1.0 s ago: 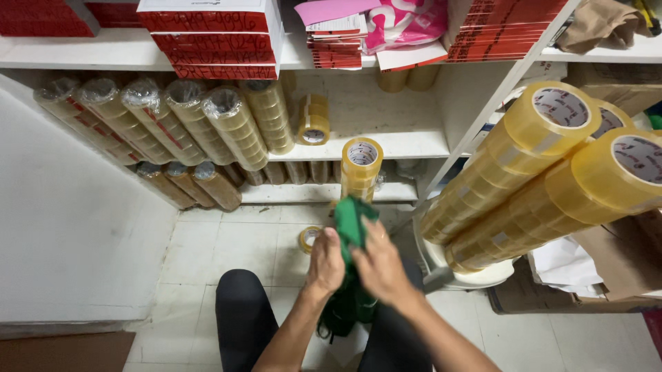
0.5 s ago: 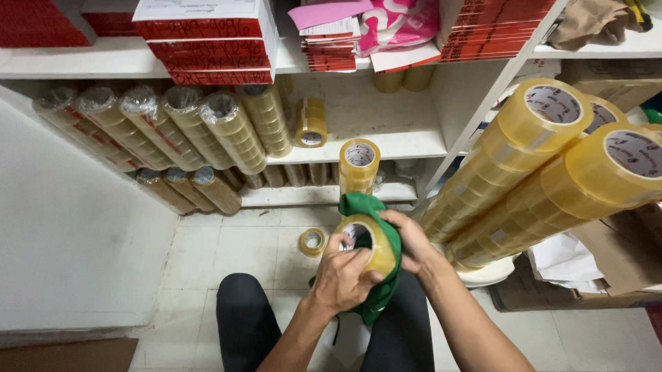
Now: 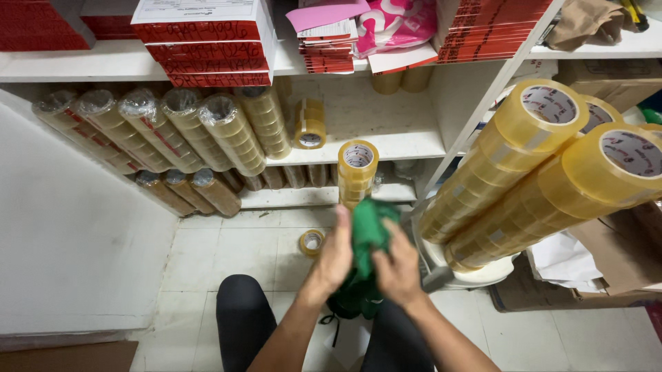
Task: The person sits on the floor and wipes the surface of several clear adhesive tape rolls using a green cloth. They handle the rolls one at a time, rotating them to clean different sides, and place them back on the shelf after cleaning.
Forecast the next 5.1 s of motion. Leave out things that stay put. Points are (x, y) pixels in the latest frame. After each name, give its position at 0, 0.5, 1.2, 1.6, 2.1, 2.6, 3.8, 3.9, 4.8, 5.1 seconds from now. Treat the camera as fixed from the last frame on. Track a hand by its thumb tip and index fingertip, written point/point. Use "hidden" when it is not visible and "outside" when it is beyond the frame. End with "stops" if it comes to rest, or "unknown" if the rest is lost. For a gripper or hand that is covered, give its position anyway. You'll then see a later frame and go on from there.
green cloth: (364, 253) (375, 254) (351, 245) (348, 249) (353, 255) (346, 254) (353, 248) (353, 257) (353, 257) (352, 265)
clear adhesive tape roll: (360, 243) (356, 241) (331, 221) (326, 218) (330, 220) (324, 214) (329, 219) (329, 218) (329, 219) (322, 217)
left hand: (352, 206)/(376, 218) (362, 235)/(363, 253) (322, 222)/(347, 230) (313, 213)/(338, 219) (318, 212)/(342, 218) (299, 215)/(327, 221) (314, 216)/(335, 218) (311, 217)/(332, 217) (314, 219)/(334, 215) (286, 212)/(311, 205)
right hand: (374, 242)/(376, 221) (364, 209)/(366, 225) (355, 246)/(346, 236) (351, 240)/(339, 246) (357, 216)/(348, 232) (347, 267)/(343, 262) (354, 206)/(346, 230) (352, 209)/(345, 233) (352, 209)/(344, 233) (361, 221)/(344, 230)

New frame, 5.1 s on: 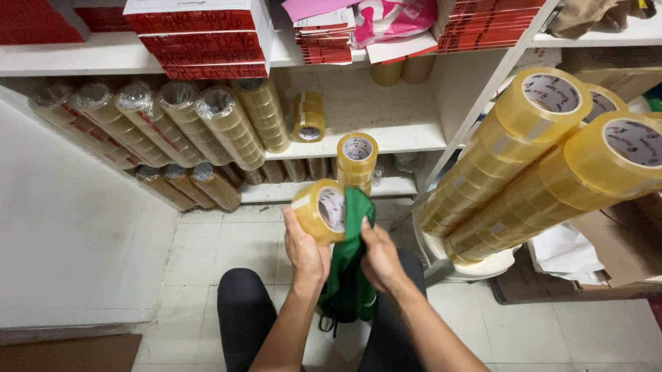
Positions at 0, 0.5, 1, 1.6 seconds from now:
clear adhesive tape roll: (321, 211) (346, 218) (337, 219) (339, 223)
left hand: (284, 206)/(310, 198) (307, 203)/(331, 214) (334, 196)/(323, 193) (335, 208)/(332, 197)
right hand: (361, 214)/(344, 223) (375, 187)/(361, 194) (367, 221)/(361, 212) (361, 230)/(357, 221)

